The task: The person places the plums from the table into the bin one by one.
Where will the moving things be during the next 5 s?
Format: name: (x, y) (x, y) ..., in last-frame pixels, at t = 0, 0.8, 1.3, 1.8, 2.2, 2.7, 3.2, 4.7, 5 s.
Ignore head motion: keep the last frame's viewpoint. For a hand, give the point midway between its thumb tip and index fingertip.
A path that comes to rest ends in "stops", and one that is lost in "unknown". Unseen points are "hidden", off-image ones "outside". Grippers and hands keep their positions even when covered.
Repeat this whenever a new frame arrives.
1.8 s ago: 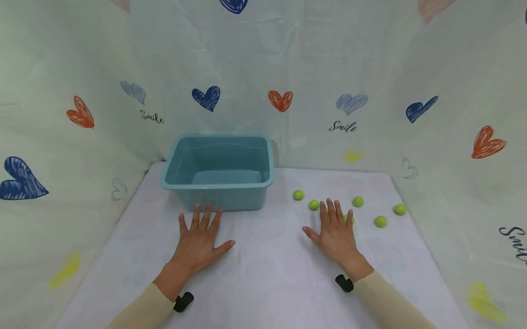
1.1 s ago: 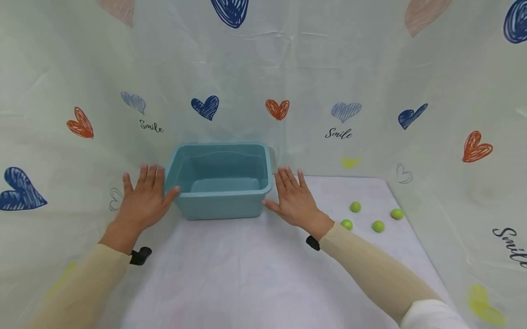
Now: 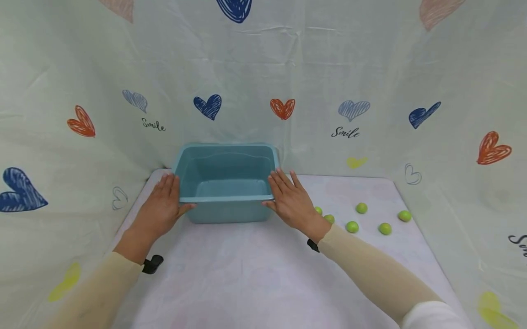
teal plastic bin: (226, 184) (234, 204) (236, 216) (240, 217) (244, 215) stops
green plum: (329, 219) (329, 219) (329, 219) (329, 219) (329, 219) (329, 219) (329, 219) (329, 214) (332, 193)
left hand: (180, 194) (183, 220) (181, 236) (183, 226) (184, 218) stops
right hand: (264, 191) (276, 216) (281, 234) (288, 237) (289, 237) (291, 236) (343, 213) (332, 215) (335, 195)

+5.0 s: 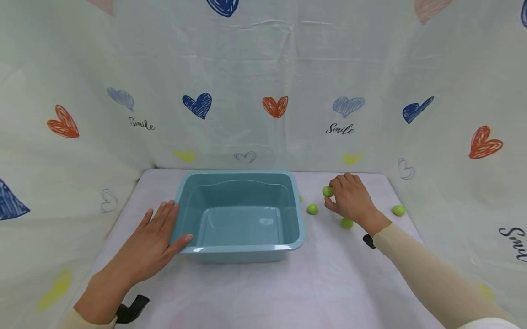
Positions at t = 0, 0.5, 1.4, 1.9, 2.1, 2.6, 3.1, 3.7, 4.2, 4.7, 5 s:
green plum: (328, 192) (303, 164) (231, 207) (230, 212) (229, 213) (229, 214) (231, 228) hidden hidden hidden hidden
right hand: (330, 193) (304, 166) (229, 209) (229, 215) (228, 216) (228, 216) (227, 216) (234, 190) (292, 168) (308, 182) (299, 194)

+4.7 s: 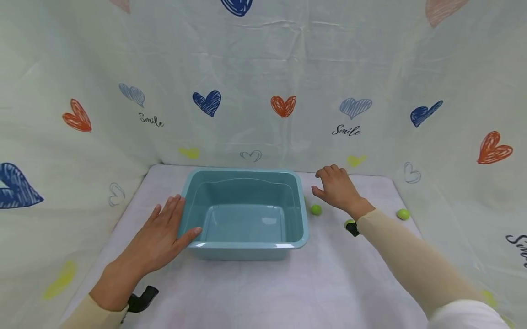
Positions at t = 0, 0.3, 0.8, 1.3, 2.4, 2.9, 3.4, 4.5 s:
green plum: hidden hidden hidden (306, 192) (320, 165) (267, 158) (236, 193) (236, 207)
right hand: (314, 183) (304, 194) (302, 199) (307, 196) (321, 167) (267, 159) (236, 195) (235, 209)

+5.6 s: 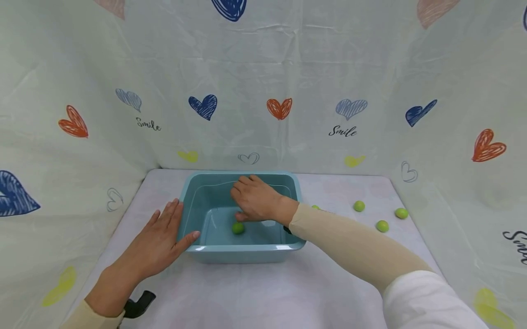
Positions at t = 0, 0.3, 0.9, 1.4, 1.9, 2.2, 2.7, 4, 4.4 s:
green plum: (315, 207) (315, 207) (315, 207) (315, 207) (314, 210) (314, 211) (316, 208) (322, 189) (320, 175)
right hand: (233, 208) (240, 182) (314, 181) (316, 207) (315, 213) (315, 214) (318, 212) (325, 192) (323, 177)

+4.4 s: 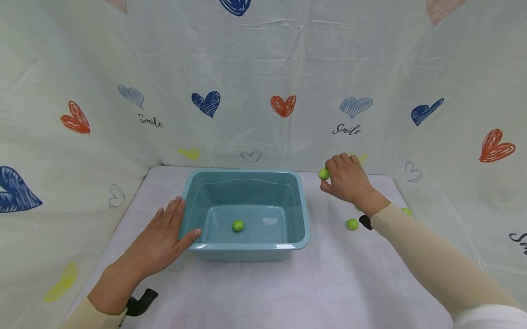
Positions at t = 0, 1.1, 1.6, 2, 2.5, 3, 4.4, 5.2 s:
green plum: (324, 174) (252, 177) (243, 187) (241, 195) (241, 197) (242, 196) (244, 217) (244, 217)
right hand: (327, 176) (254, 179) (244, 190) (241, 197) (240, 200) (241, 199) (242, 183) (330, 177)

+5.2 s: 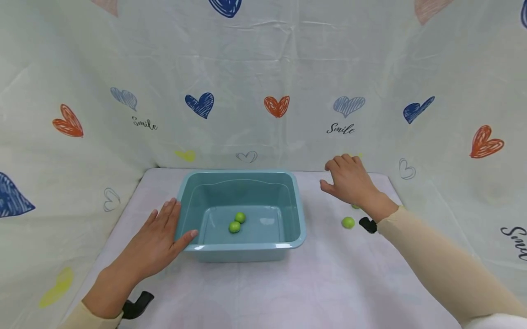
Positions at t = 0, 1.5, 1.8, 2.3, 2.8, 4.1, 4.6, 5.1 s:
green plum: (348, 222) (348, 222) (350, 218) (351, 212) (344, 203) (275, 192) (262, 208) (258, 213)
right hand: (324, 176) (351, 225) (353, 219) (355, 214) (347, 205) (276, 193) (261, 211) (258, 215)

